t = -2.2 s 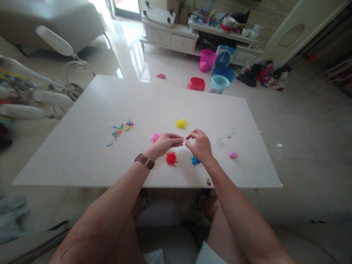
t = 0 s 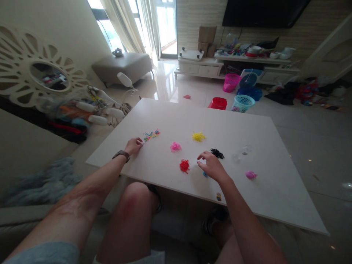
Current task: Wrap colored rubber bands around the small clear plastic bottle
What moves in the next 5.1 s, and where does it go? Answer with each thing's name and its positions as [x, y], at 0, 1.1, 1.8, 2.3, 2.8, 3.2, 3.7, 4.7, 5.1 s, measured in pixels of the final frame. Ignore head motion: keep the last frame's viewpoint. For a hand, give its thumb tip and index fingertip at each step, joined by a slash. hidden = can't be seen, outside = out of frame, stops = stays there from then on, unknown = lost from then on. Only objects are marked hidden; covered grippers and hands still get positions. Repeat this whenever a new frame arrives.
blue rubber band: [142, 144] hidden hidden [187, 146] [203, 150] hidden hidden hidden [204, 144]
left hand: [141, 146]/[142, 143] [147, 140]/[147, 139] [147, 138]/[146, 139] [188, 144]/[186, 143] [205, 150]/[204, 151] [203, 149]/[202, 147] [196, 145]/[194, 144] [212, 152]/[206, 150] [206, 144]/[200, 145]
right hand: [198, 161]/[197, 161] [197, 163]/[195, 163] [196, 164]/[195, 164] [199, 155]/[199, 156] [202, 152]/[201, 152] [206, 151]/[204, 152] [210, 153]/[209, 152] [210, 151]/[207, 148] [203, 145]/[202, 147]

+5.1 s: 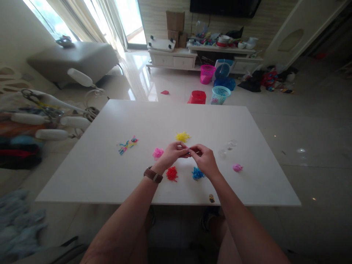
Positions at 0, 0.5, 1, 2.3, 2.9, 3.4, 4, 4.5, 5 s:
blue rubber band: [189, 151] [187, 151] [187, 151] [199, 168] hidden hidden hidden hidden hidden
left hand: [191, 149]/[186, 149] [173, 150]/[170, 151] [156, 152]/[155, 153] unknown
right hand: [189, 150]/[188, 151] [187, 149]/[188, 150] [187, 152]/[186, 150] [201, 169]/[200, 167] [195, 169]/[197, 166] [192, 170]/[195, 167] [191, 169]/[193, 167] [177, 156]/[178, 159] [177, 150]/[177, 149]

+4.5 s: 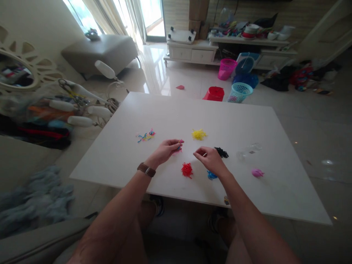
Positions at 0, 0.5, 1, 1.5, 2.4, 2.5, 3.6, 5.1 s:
blue rubber band: hidden [197, 146] [210, 152] [217, 168] hidden hidden hidden hidden
left hand: [182, 144]/[183, 143] [198, 143]/[196, 143] [196, 143]/[195, 144] [201, 149]/[199, 149] [210, 155]/[206, 156] [210, 155]/[206, 156] [208, 157]/[207, 157] [201, 159]/[197, 157]
right hand: [195, 154]/[195, 157] [197, 147]/[197, 147] [210, 150]/[210, 150] [221, 172]/[216, 170] [209, 159]/[209, 159] [207, 159]/[208, 159] [210, 158]/[208, 154] [200, 157]/[198, 160]

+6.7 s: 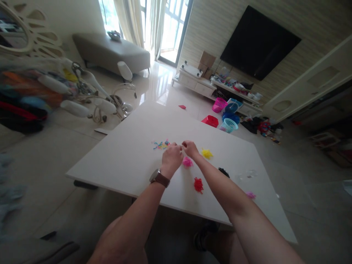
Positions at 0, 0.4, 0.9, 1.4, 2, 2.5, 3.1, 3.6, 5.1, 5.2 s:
small bunch of multicolored rubber bands: [167, 143] [169, 142] [172, 142] [175, 141] [185, 150] [204, 164] [214, 165] [218, 177] [216, 171] [217, 172]
left hand: [181, 152]/[183, 152] [187, 153]/[190, 152] [189, 153]/[192, 152] [176, 142]/[176, 140] [186, 148]/[188, 144] [204, 163]/[207, 162] [215, 165]/[217, 163] [221, 177]/[221, 177] [218, 170]/[222, 170] [219, 170]/[222, 171]

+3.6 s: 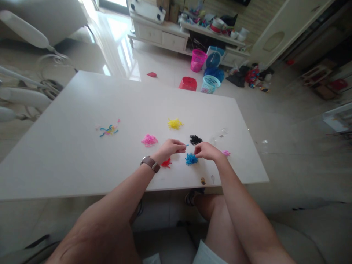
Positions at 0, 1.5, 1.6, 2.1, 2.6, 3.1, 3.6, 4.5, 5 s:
small bunch of multicolored rubber bands: [184, 147] [183, 142] [184, 142] [172, 133] [166, 145] [165, 152] [162, 140] [176, 138] [177, 120]
red rubber band: hidden hidden [185, 141] [178, 147] [175, 149] [175, 149] [167, 154] hidden hidden
left hand: [187, 147]/[186, 147] [184, 140]/[186, 140] [184, 140]/[187, 140] [172, 131]/[172, 129] [167, 146]/[165, 148] [163, 156]/[166, 155] [164, 140]/[163, 141] [177, 138]/[174, 139] [179, 120]/[174, 119]
right hand: [197, 157]/[194, 156] [186, 143]/[184, 144] [186, 143]/[184, 144] [180, 147]/[179, 148] [177, 149]/[175, 151] [177, 149]/[175, 150] [168, 153]/[167, 154] [176, 139]/[178, 135] [188, 141]/[187, 138]

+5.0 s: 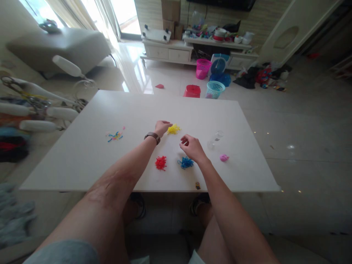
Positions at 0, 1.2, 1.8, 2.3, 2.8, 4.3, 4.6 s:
small bunch of multicolored rubber bands: [170, 125] [169, 138] [160, 136] [146, 134] hidden hidden hidden
left hand: [175, 125]/[171, 124] [169, 139]/[172, 134] [159, 134]/[165, 130] [146, 134]/[147, 131] [143, 135]/[143, 134] [116, 142]/[117, 138] [115, 141]/[117, 141]
right hand: [181, 144]/[180, 142] [168, 140]/[172, 141] [173, 125]/[177, 128] [179, 138]/[181, 139] [175, 139]/[176, 142] [192, 135]/[193, 138] [190, 135]/[191, 139]

